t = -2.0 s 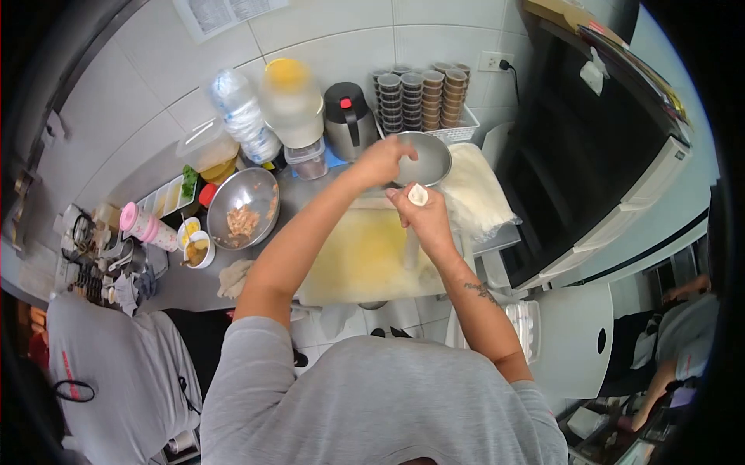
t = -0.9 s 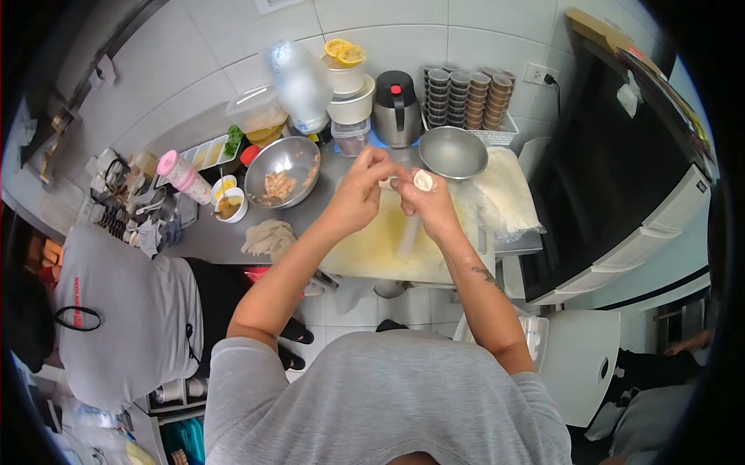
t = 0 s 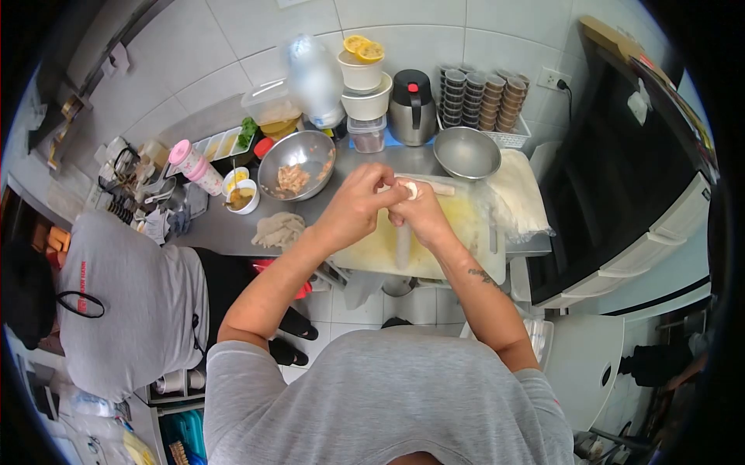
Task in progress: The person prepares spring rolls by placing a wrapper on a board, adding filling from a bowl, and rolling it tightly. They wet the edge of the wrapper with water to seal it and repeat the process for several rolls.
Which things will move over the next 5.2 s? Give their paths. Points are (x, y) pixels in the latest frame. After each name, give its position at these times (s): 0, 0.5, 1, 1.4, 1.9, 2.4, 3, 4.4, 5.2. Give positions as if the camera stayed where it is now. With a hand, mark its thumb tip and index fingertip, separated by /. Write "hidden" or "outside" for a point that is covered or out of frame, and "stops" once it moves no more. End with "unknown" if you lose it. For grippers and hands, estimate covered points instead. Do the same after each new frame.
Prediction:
rolled spring roll: (404, 229) (404, 232) (409, 229) (410, 225) (420, 228) (401, 228) (402, 221) (404, 191) (412, 191)
left hand: (376, 199)/(407, 194) (402, 198)/(402, 189) (394, 195)/(408, 190) (396, 184)/(415, 175) (393, 236)/(400, 223) (412, 237)/(411, 228) (379, 225)/(389, 215) (351, 207)/(350, 188) (308, 238)/(298, 223)
right hand: (387, 202)/(391, 203) (379, 210)/(382, 204) (388, 195)/(390, 198) (393, 184)/(398, 189) (448, 213)/(451, 202) (439, 236)/(437, 223) (424, 229)/(417, 214) (427, 204)/(423, 183) (449, 200)/(456, 194)

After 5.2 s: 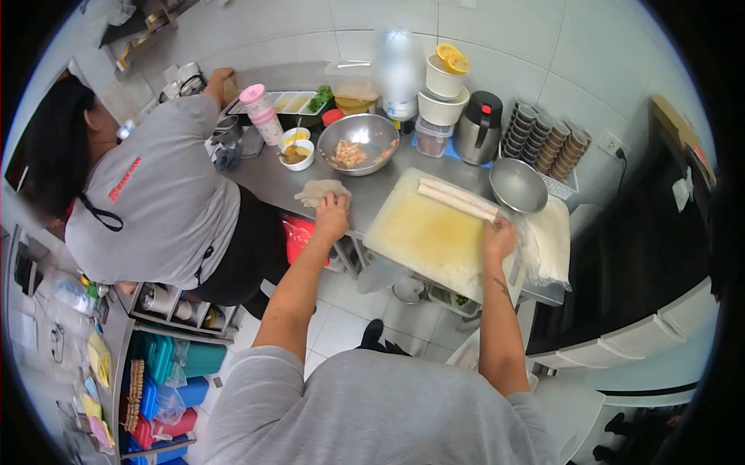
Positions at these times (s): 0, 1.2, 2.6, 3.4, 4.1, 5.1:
beige cleaning cloth: (322, 194) (328, 197) (388, 234) (386, 202) (371, 205) (376, 205)
plastic bag of wrappers: (546, 241) (546, 241) (546, 241) (546, 241) (549, 243) (559, 249)
left hand: (346, 212)/(342, 195) (497, 202)/(509, 197) (396, 229)/(395, 211) (369, 204)/(364, 181) (389, 238)/(388, 216) (550, 249)/(562, 230)
right hand: (486, 223)/(495, 220) (493, 227)/(500, 223) (397, 219)/(382, 217) (469, 228)/(472, 218) (567, 230)/(562, 233) (617, 199)/(608, 201)

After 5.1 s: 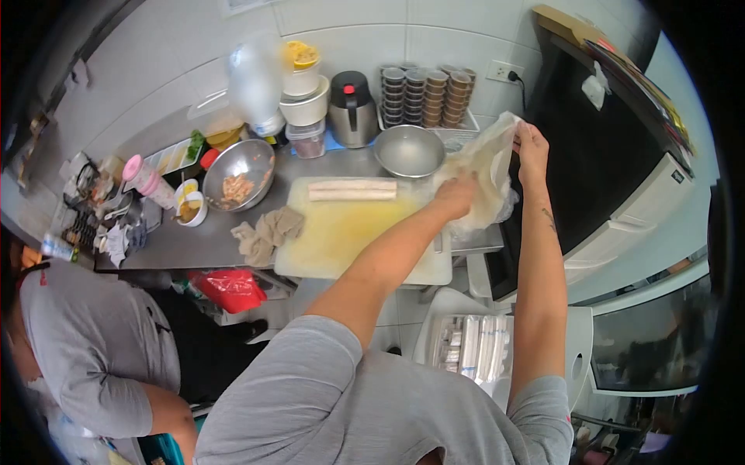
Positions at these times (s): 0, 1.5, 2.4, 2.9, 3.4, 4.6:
thin round wrapper sheet: (489, 157) (349, 166) (360, 249) (361, 245) (367, 245) (357, 244)
plastic bag of wrappers: (477, 195) (455, 195) stops
left hand: (466, 200)/(472, 176) (312, 156)/(317, 151) (319, 227)/(316, 221) (285, 233)/(287, 218) (319, 243)/(312, 234) (306, 237)/(303, 237)
right hand: (520, 123)/(512, 128) (385, 162)/(378, 143) (402, 234)/(405, 226) (418, 262)/(415, 237) (419, 253)/(423, 228) (468, 187)/(468, 185)

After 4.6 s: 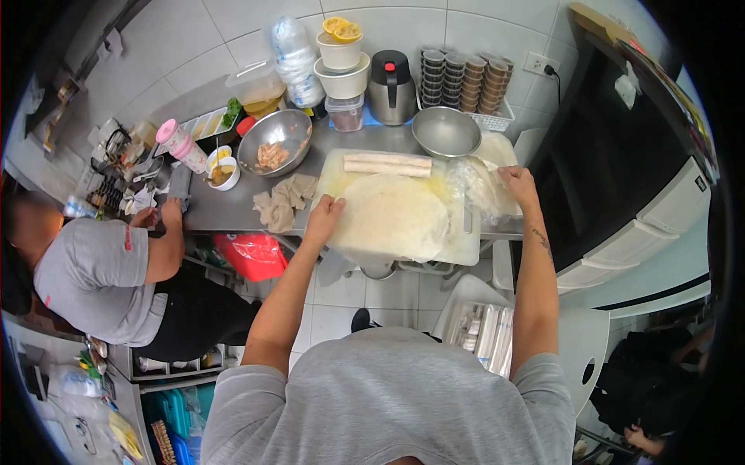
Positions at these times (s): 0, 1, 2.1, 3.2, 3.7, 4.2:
thin round wrapper sheet: (389, 217) (516, 217) (539, 133) (285, 371) (302, 443) (314, 408)
plastic bag of wrappers: (489, 177) (491, 159) (502, 180) (493, 180) stops
left hand: (339, 205)/(335, 205) (525, 174)/(530, 168) (507, 192)/(505, 170) (279, 372)/(272, 350) (299, 425)/(299, 419) (312, 411)/(316, 397)
right hand: (501, 172)/(501, 171) (511, 158)/(509, 160) (568, 98)/(563, 99) (294, 363)/(293, 354) (399, 349)/(402, 351) (384, 353)/(385, 353)

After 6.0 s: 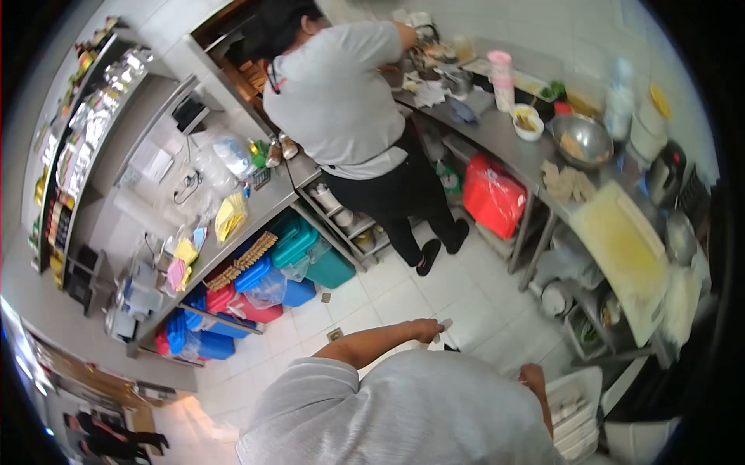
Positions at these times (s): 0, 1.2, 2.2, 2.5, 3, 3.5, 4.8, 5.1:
thin round wrapper sheet: (428, 342) (624, 246) (633, 241) (668, 198) (634, 240) (646, 231) (635, 235) (639, 235)
left hand: (428, 338)/(442, 332) (581, 194)/(579, 187) (618, 213)/(618, 208) (638, 178)/(641, 177) (600, 252)/(610, 250) (645, 271)/(649, 268) (585, 222)/(590, 218) (596, 221)/(599, 215)
right hand: (519, 373)/(519, 370) (653, 259)/(654, 258) (654, 259)/(654, 259) (676, 255)/(677, 253) (643, 292)/(651, 293) (656, 282)/(652, 278) (635, 303)/(646, 289) (635, 309)/(646, 291)

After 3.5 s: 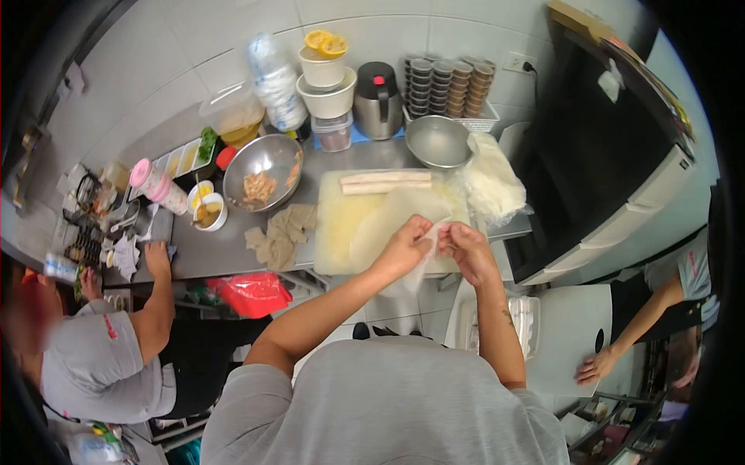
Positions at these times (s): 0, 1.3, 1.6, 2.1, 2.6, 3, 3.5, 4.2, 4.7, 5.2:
left hand: (431, 241)/(432, 230) (331, 257)/(332, 243) (339, 248)/(337, 234) (434, 161)/(430, 159) (438, 136)/(439, 132) (360, 212)/(361, 204) (415, 166)/(412, 164) (424, 177)/(429, 177) (431, 231)/(438, 227) (373, 228)/(377, 224)
right hand: (452, 233)/(443, 229) (447, 257)/(446, 236) (451, 260)/(447, 237) (445, 238)/(444, 217) (446, 231)/(448, 210) (446, 231)/(448, 210) (474, 160)/(482, 146) (500, 187)/(509, 179) (448, 251)/(456, 227) (447, 252)/(457, 224)

